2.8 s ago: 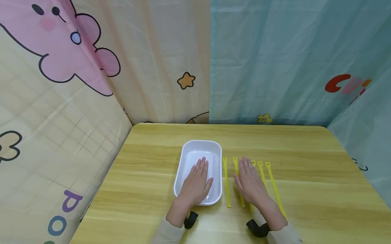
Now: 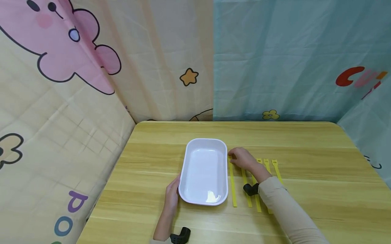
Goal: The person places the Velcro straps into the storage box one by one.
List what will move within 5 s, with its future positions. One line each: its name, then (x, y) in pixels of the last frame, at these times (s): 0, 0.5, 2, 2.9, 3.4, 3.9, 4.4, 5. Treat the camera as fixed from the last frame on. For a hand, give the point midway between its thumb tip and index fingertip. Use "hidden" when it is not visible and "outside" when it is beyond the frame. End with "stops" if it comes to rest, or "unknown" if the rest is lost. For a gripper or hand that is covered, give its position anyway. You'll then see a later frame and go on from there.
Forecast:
yellow Velcro strap: (233, 181) (230, 180) (236, 166) (243, 156) (228, 158) (211, 169) (200, 177) (194, 174)
right hand: (228, 158) (228, 158) (242, 145) (248, 136) (235, 136) (216, 150) (204, 155) (195, 149)

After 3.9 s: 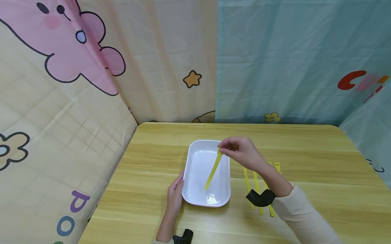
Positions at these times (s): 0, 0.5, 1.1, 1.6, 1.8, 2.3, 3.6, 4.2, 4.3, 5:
yellow Velcro strap: (214, 169) (203, 177) (196, 175) stops
right hand: (219, 151) (206, 156) (197, 150) (195, 149) (196, 150) (197, 151) (198, 153) (196, 151) (198, 152) (213, 149)

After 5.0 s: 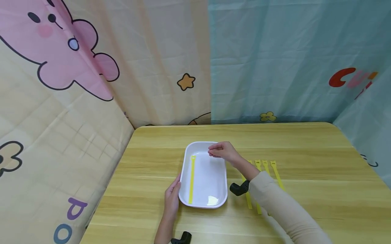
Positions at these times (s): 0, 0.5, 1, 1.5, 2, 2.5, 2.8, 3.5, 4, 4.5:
yellow Velcro strap: (248, 196) (248, 196) (248, 196) (248, 196) (248, 196) (248, 196) (248, 196) (241, 181) stops
right hand: (208, 151) (215, 148) (223, 146) (231, 149) (235, 155) (237, 160) (237, 160) (237, 160) (237, 161) (237, 157)

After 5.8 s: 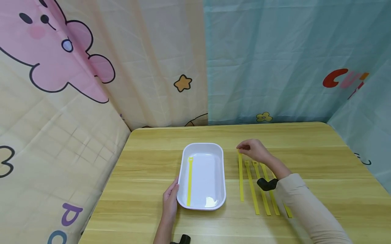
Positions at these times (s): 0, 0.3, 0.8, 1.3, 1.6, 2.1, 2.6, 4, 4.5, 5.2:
yellow Velcro strap: (241, 176) (241, 173) (241, 170) (241, 167) (242, 165) (241, 158) (233, 152) (206, 173) (200, 182) (198, 186)
right hand: (237, 151) (238, 149) (239, 146) (239, 144) (240, 143) (239, 139) (235, 135) (209, 154) (204, 164) (201, 169)

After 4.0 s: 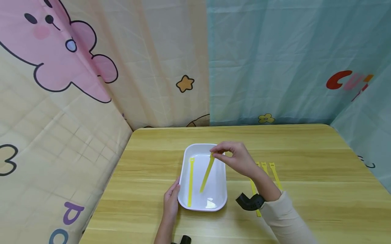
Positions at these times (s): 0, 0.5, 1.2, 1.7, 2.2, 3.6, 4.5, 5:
yellow Velcro strap: (207, 174) (202, 182) (199, 187) (199, 184) (200, 182) (197, 182) stops
right hand: (211, 155) (205, 165) (202, 169) (201, 163) (200, 159) (196, 158) stops

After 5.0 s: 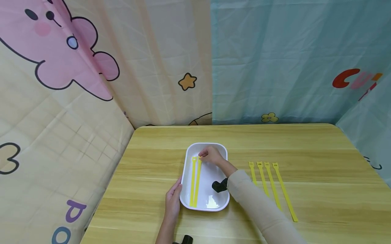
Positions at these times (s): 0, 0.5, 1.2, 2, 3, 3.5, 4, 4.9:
yellow Velcro strap: (254, 174) (254, 174) (254, 174) (254, 174) (254, 174) (254, 174) (254, 174) (257, 189)
right hand: (198, 158) (199, 158) (200, 157) (203, 145) (223, 144) (237, 150) (247, 159) (250, 164)

